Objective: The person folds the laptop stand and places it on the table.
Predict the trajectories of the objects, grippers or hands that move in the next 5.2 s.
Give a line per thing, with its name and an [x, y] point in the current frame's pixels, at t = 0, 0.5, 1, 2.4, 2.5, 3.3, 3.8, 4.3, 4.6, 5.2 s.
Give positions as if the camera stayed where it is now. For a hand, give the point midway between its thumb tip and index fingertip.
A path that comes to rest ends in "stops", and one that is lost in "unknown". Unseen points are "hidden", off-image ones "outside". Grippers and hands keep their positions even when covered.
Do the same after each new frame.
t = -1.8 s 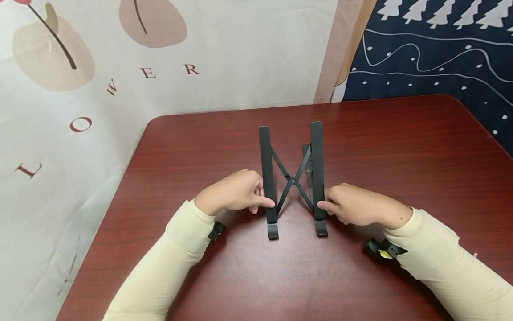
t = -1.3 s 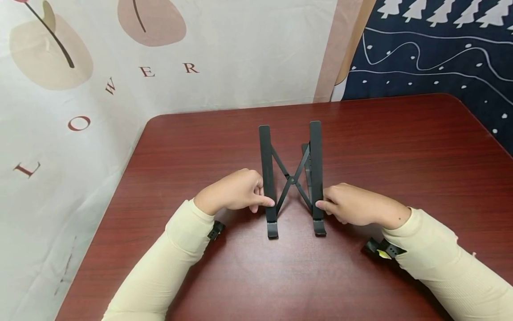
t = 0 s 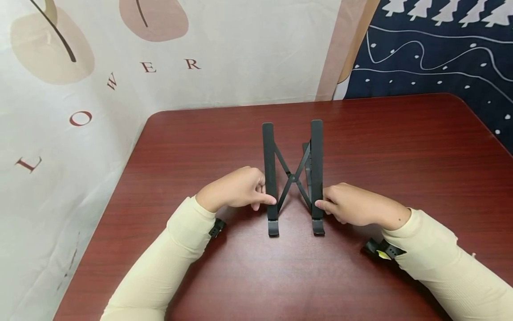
right hand: [318, 210] [315, 210] [313, 210] [306, 211] [307, 211] [303, 212] [301, 212] stops

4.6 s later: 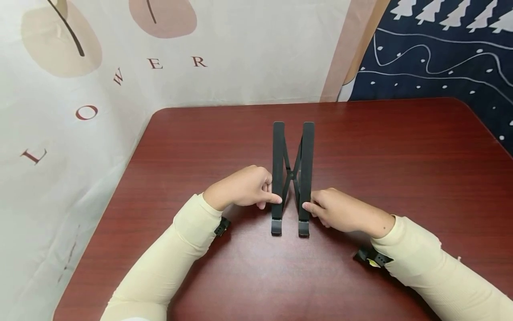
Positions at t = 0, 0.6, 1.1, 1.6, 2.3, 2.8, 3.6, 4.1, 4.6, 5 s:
right hand: [303, 212] [301, 213] [298, 212] [296, 213] [293, 212] [291, 212] [289, 212] stops

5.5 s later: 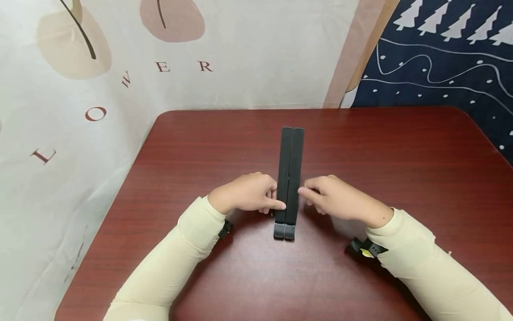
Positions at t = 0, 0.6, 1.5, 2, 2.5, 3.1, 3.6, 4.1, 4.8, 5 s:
black folding laptop stand: [289, 178] [289, 179] [289, 179] [290, 178] [292, 180] [294, 180] [296, 181] [299, 182] stops
right hand: [297, 199] [304, 126] [285, 129] [288, 129] [292, 130] [297, 131] [303, 133] [309, 135] [318, 141] [319, 142]

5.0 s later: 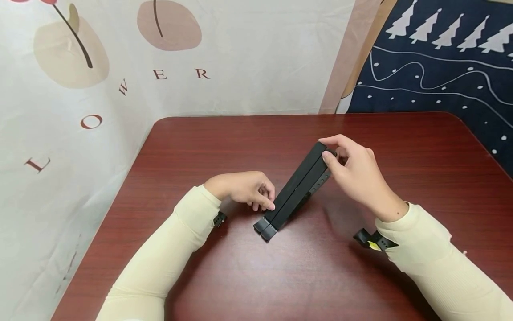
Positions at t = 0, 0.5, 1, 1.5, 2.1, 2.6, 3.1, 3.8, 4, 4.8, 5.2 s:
left hand: [262, 210] [261, 210] [262, 211] [258, 224] [258, 235] [258, 235] [255, 233] [250, 225] [249, 223] [246, 210] [245, 203]
right hand: [316, 147] [310, 145] [310, 144] [325, 151] [317, 169] [317, 173] [320, 176] [326, 184] [328, 187] [331, 193] [331, 193]

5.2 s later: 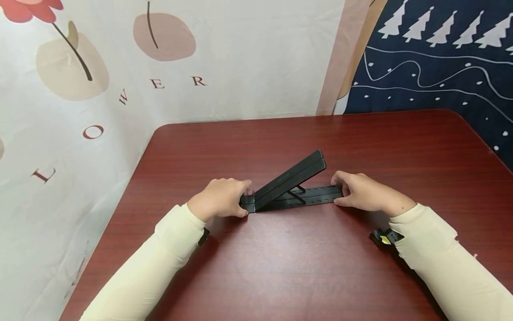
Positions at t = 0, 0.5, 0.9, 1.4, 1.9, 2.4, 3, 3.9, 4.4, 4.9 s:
left hand: [242, 206] [241, 195] [242, 189] [243, 184] [246, 177] [249, 171] [251, 167] [260, 161] [265, 161] [269, 161]
right hand: [327, 195] [328, 200] [328, 203] [328, 207] [326, 210] [325, 216] [323, 219] [324, 224] [323, 228] [319, 234]

